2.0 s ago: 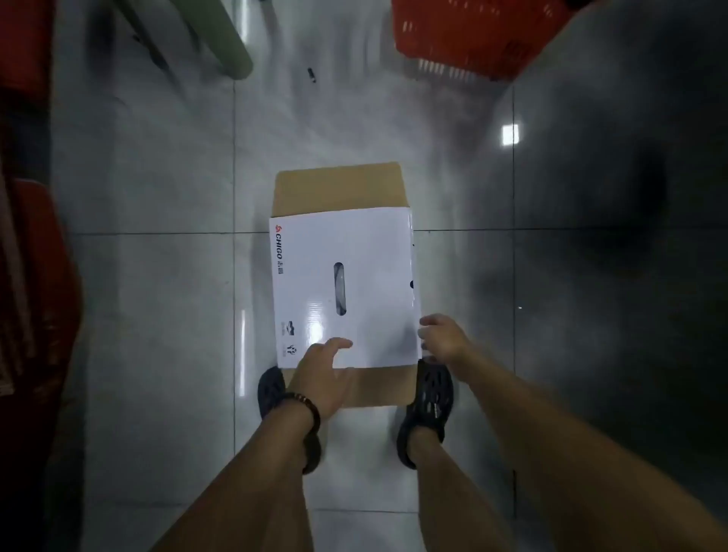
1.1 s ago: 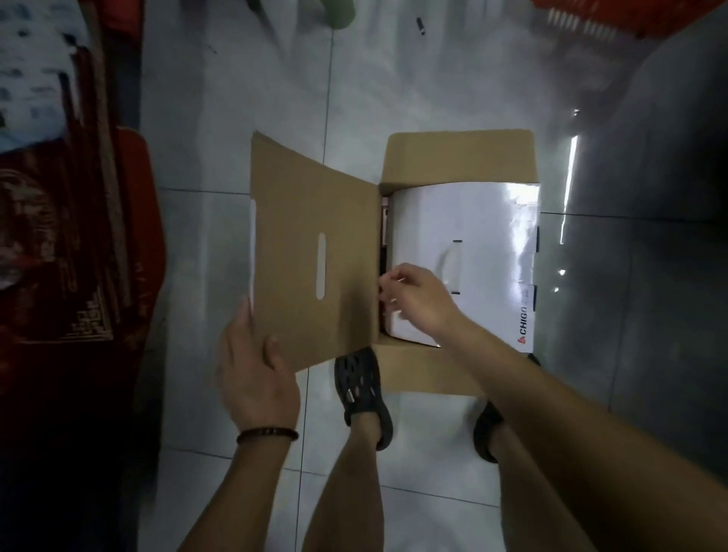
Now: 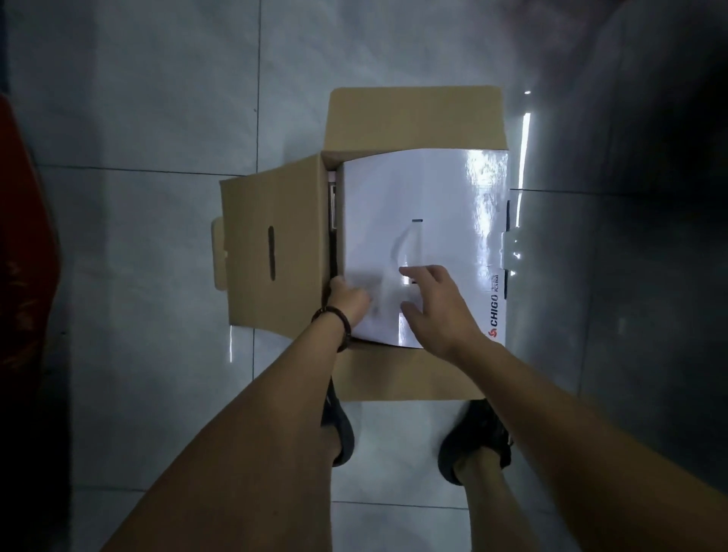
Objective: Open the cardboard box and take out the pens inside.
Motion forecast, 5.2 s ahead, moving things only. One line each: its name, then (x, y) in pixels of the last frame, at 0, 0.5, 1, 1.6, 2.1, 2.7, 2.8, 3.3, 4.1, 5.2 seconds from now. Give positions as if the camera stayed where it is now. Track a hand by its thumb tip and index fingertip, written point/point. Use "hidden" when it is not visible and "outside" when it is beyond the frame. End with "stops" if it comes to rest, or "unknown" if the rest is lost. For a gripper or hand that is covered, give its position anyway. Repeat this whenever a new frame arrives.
cardboard box: (415, 248) (412, 254) (420, 251) (392, 246) (392, 246) (392, 246) (392, 246) (392, 246) (392, 246) hidden
bunch of green and pink pens: hidden hidden hidden hidden hidden (446, 297) (445, 298) (399, 314) hidden hidden
left hand: (371, 297)/(355, 283) (374, 303)/(344, 295) (686, 409)/(662, 394) (403, 353)/(422, 330) (423, 339)/(421, 325) (435, 291)/(437, 278) (435, 297)/(440, 282) (414, 301)/(430, 297) unknown
right hand: (409, 305)/(405, 271) (472, 270)/(469, 262) (680, 288)/(672, 255) (459, 300)/(437, 261) (458, 294)/(446, 267) (494, 292)/(491, 291) (493, 291)/(490, 290) (489, 288)/(482, 287) unknown

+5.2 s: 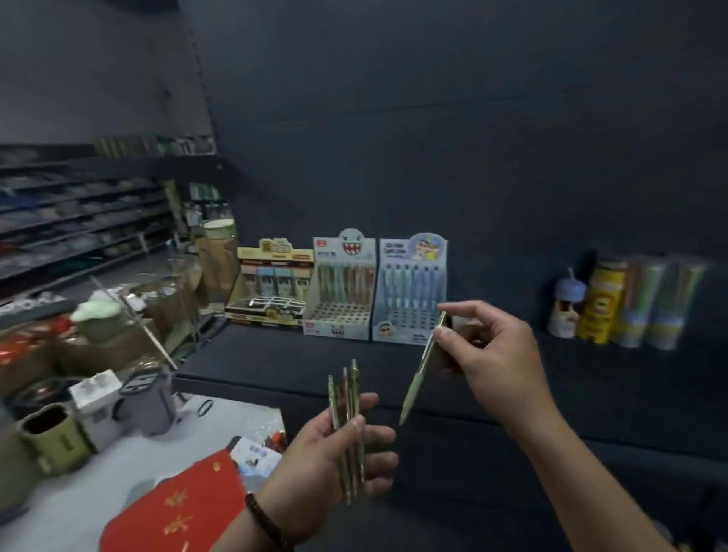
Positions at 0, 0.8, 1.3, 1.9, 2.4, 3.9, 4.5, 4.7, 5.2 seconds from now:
bunch of green and pink pens: (347, 430) (287, 307) (293, 286) (288, 295) (294, 288) (305, 297) (306, 285) (304, 279) (310, 279)
green pen: (423, 366) (320, 272) (317, 277) hidden hidden hidden hidden hidden hidden
green pen: hidden hidden (301, 279) (311, 274) (326, 275) hidden hidden hidden hidden
pink pen: hidden hidden hidden (292, 288) (297, 286) (349, 272) (342, 278) hidden hidden
left hand: (367, 423)/(377, 404) (294, 313)/(300, 315) (301, 292)/(306, 294) (297, 292)/(305, 283) (298, 301)/(298, 302) (298, 303)/(314, 289) (299, 301)/(304, 287) (303, 302)/(304, 280) (312, 313)/(303, 299)
right hand: (438, 331)/(437, 313) (324, 256)/(326, 251) (320, 268)/(316, 263) (314, 260)/(320, 247) (329, 262)/(334, 250) (354, 256)/(355, 243) (342, 259)/(345, 249) (311, 263)/(313, 259) (317, 257)/(325, 243)

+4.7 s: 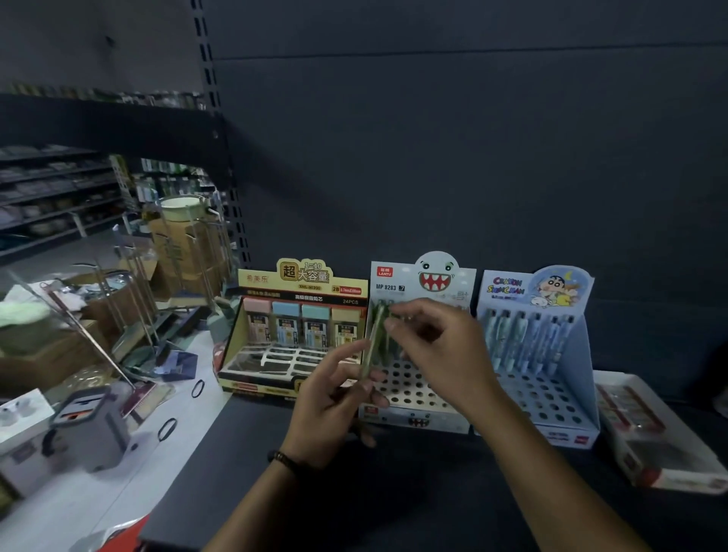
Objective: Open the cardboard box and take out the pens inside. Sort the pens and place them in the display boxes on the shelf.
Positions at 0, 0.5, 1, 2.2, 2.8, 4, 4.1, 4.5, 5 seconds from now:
left hand: (368, 380)/(368, 342) (376, 393)/(366, 373) (382, 402)/(382, 400) unknown
right hand: (391, 321)/(390, 310) (395, 305)/(402, 279) (377, 309)/(383, 287) unknown

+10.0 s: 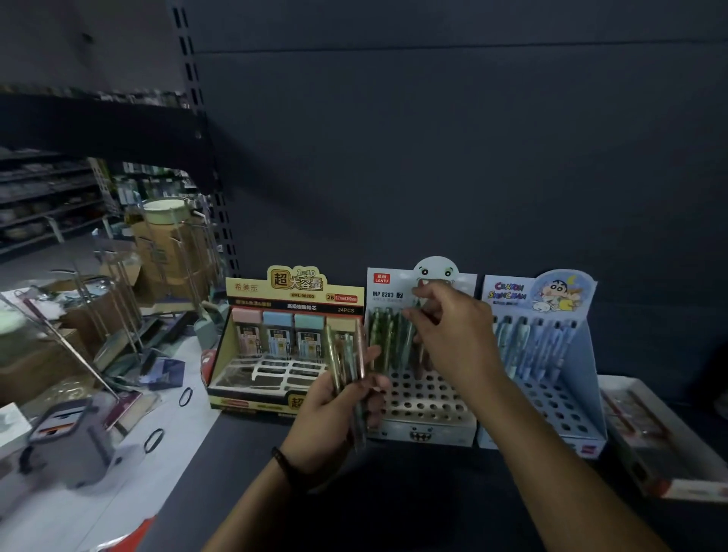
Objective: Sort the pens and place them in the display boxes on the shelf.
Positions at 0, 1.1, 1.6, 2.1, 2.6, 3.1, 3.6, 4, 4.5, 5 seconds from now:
bunch of green, pink and blue pens: (347, 370) (367, 397) (399, 366) (391, 385) (385, 382) (369, 375) (362, 367) (368, 355) (374, 358) (377, 359)
pink pen: (362, 364) (392, 375) (469, 332) (451, 340) hidden hidden hidden hidden hidden hidden
blue pen: hidden hidden hidden hidden (396, 378) (402, 346) (419, 340) (411, 337) hidden hidden
pink pen: hidden hidden hidden hidden hidden hidden (372, 355) (378, 344) (390, 353) (447, 348)
left hand: (368, 379)/(376, 352) (387, 390)/(409, 382) (420, 398)/(423, 384) (410, 401)/(419, 375) (402, 393)/(411, 366) (391, 384)/(402, 361) (376, 388)/(383, 373) (375, 378)/(388, 367) (382, 380)/(402, 378) (380, 383)/(400, 365)
right hand: (409, 306)/(414, 291) (381, 346)/(387, 326) (478, 301)/(483, 278) (453, 322)/(454, 303) (427, 321)/(426, 314) (408, 319)/(409, 291) (428, 306)/(426, 282) (413, 315)/(410, 297) (402, 323)/(399, 305) (461, 310)/(467, 293)

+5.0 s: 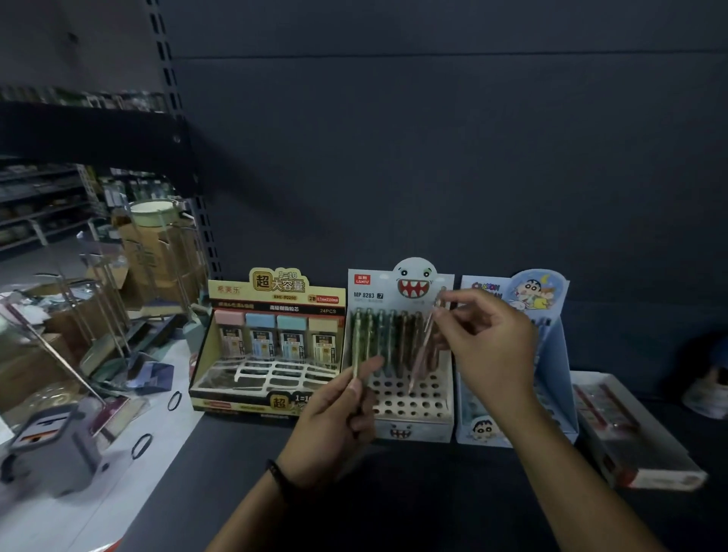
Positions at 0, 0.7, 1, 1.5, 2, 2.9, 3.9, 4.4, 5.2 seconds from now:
bunch of green, pink and blue pens: (357, 359) (356, 349) (354, 342) (357, 331) (362, 334) (352, 350) hidden hidden hidden
left hand: (359, 382)/(380, 364) (353, 379)/(359, 354) (357, 388)/(359, 360) (351, 378)/(357, 358) (349, 378)/(351, 360) (352, 418)/(349, 422) outside unknown
right hand: (437, 310)/(442, 293) (414, 321)/(414, 296) (414, 319)/(412, 293) (421, 322)/(412, 313) (363, 316)/(370, 288) (350, 338)/(350, 321) outside unknown

